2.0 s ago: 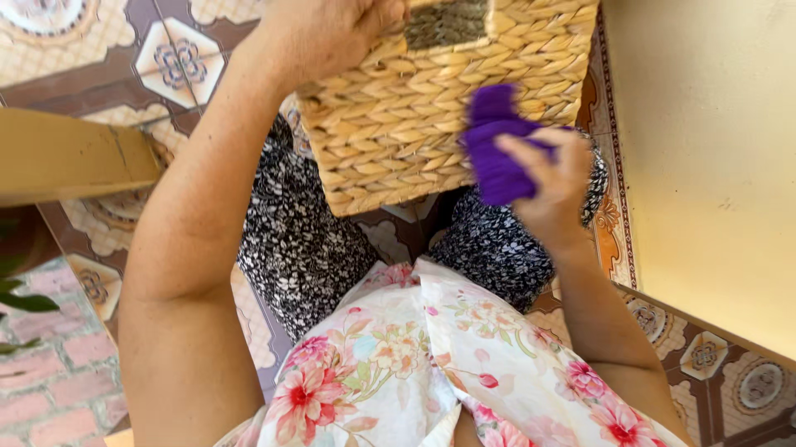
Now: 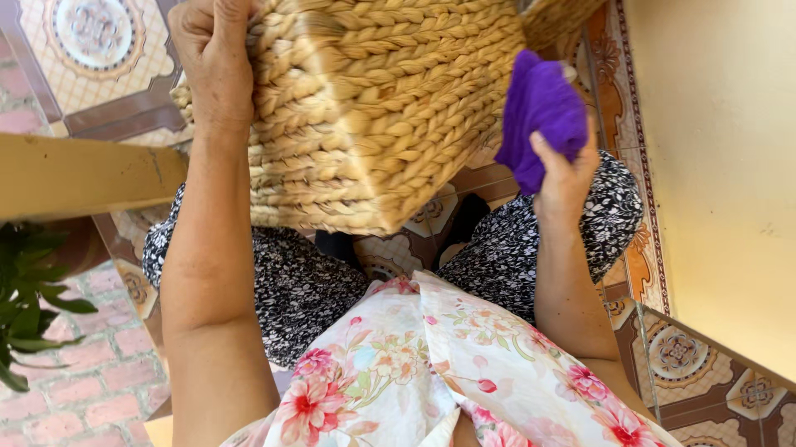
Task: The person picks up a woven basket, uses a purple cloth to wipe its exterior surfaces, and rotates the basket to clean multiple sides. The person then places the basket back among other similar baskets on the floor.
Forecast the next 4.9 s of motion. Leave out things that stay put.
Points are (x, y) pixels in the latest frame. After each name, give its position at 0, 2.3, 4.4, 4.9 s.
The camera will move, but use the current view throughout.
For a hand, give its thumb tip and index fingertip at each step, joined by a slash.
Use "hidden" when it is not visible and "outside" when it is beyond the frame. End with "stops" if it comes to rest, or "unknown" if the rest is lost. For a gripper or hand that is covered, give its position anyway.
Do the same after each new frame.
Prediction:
woven rectangular basket: (361, 112) (382, 112) hidden hidden
purple cloth: (541, 114) (453, 69) (426, 140) (299, 194)
left hand: outside/(246, 34) (248, 51)/(244, 51) unknown
right hand: (533, 137)/(560, 104) (456, 102)/(449, 45) (436, 161)/(415, 136) (335, 210)/(296, 199)

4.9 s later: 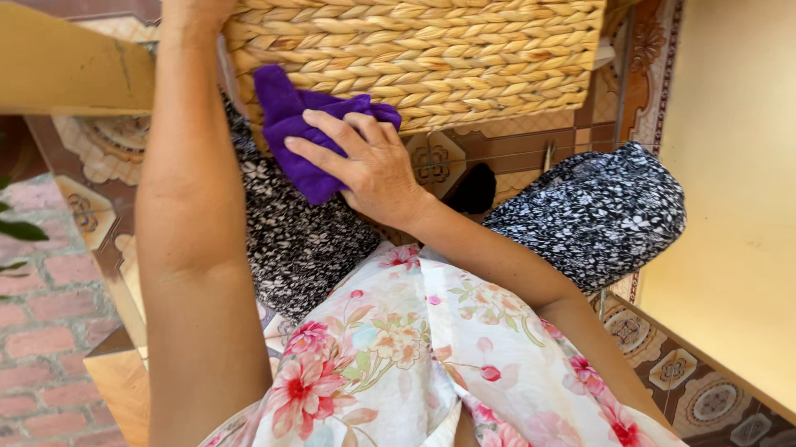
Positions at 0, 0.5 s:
purple cloth: (308, 130) (563, 70)
right hand: (345, 157)/(306, 136) (550, 111)/(567, 58)

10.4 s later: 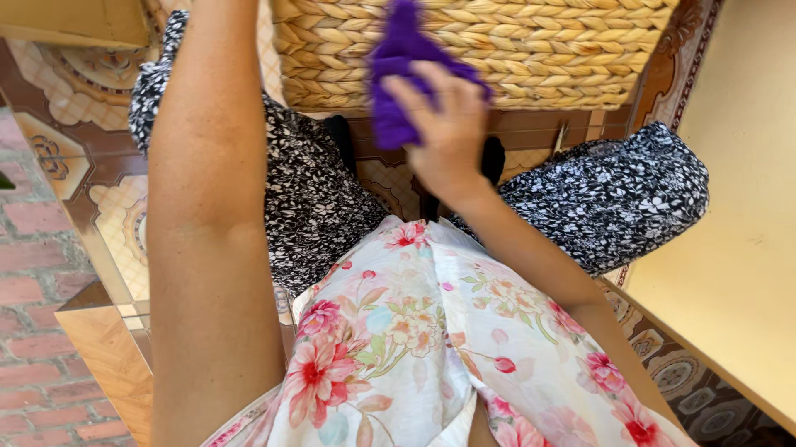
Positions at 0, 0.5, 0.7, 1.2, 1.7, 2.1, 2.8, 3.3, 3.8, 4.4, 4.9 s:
woven rectangular basket: hidden hidden hidden (393, 35) outside outside (519, 17) (474, 30) (459, 43) (460, 43) (467, 50)
purple cloth: (408, 81) (572, 84) (489, 72) (593, 72) (593, 36) (603, 40) (733, 34) (644, 67) (657, 39) outside (327, 112)
right hand: (423, 125)/(393, 82) (575, 82)/(592, 49) (503, 106)/(500, 61) (586, 63)/(620, 43) (579, 53)/(619, 24) (596, 58)/(644, 20) (717, 55)/(739, 0) (638, 80)/(670, 27) (608, 66)/(737, 20) (518, 33)/outside (367, 158)/(330, 124)

